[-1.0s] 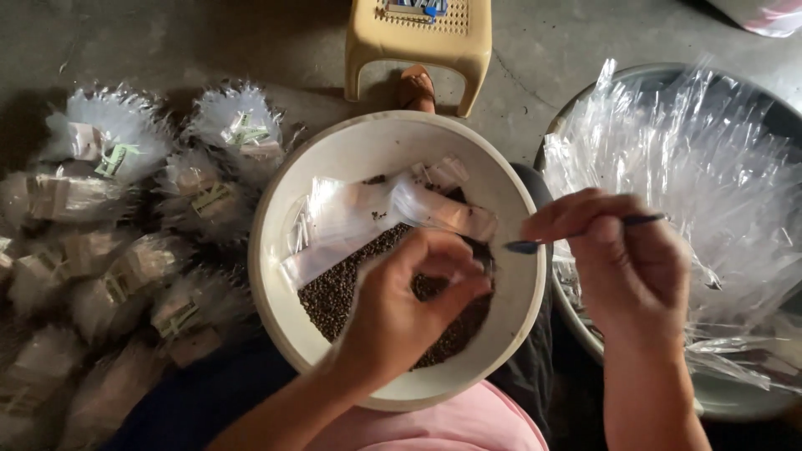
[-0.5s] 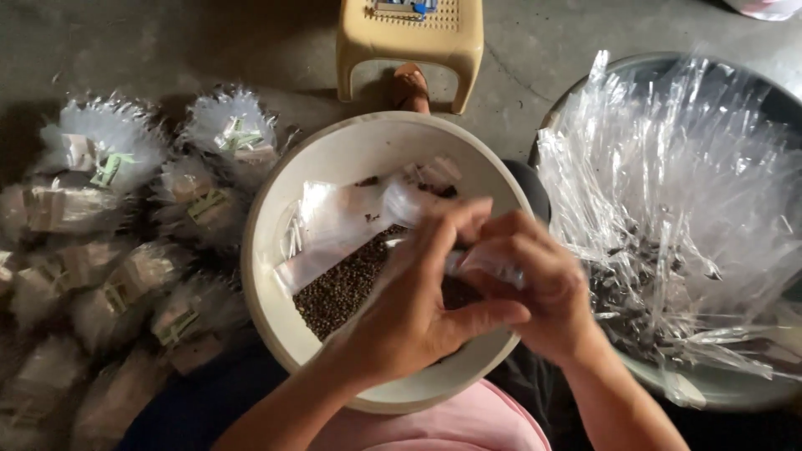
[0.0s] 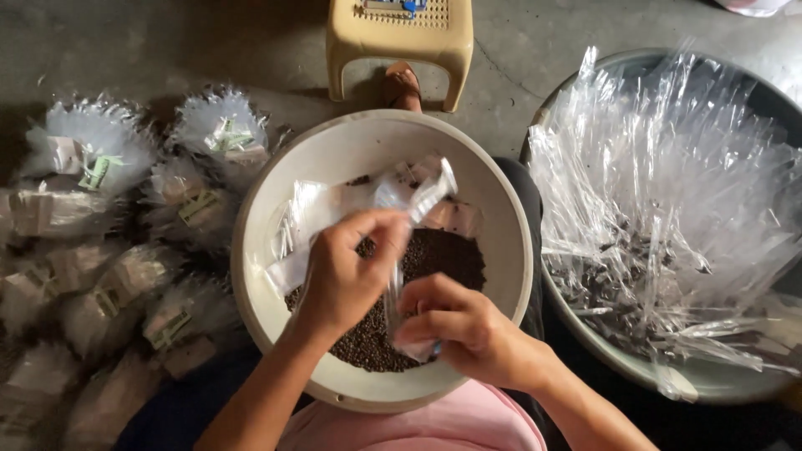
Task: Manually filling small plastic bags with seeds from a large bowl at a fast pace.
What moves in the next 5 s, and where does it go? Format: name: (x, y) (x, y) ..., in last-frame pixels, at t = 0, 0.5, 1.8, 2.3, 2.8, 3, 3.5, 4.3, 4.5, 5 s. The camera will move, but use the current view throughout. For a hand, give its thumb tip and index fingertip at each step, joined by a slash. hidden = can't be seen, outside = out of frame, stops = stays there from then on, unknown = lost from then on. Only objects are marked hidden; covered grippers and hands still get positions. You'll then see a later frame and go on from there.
small blue spoon: hidden hidden (629, 250) (574, 257) (479, 271) (515, 256) (608, 218) (499, 233) (480, 236) (494, 248)
narrow clear plastic bag: (402, 244) (430, 257) hidden hidden hidden hidden hidden hidden hidden hidden
narrow clear plastic bag: hidden hidden (397, 201) (415, 339) (429, 316) (427, 265) (488, 245) (468, 237) (445, 233) (452, 242)
left hand: (405, 229)/(410, 219) (424, 238)/(430, 234) (462, 232)/(465, 234) (456, 333)/(414, 310) (461, 325)/(440, 291) (463, 274)/(439, 243) (446, 272)/(447, 283) (453, 261)/(476, 252) (438, 245)/(459, 234) (447, 266)/(443, 259)
right hand: (433, 324)/(408, 326) (436, 246)/(438, 250) (635, 245)/(606, 247) (441, 260)/(437, 257) (497, 253)/(482, 262) (471, 261)/(466, 246) (567, 219)/(566, 225) (476, 229)/(464, 238) (447, 235)/(458, 233) (459, 251)/(461, 250)

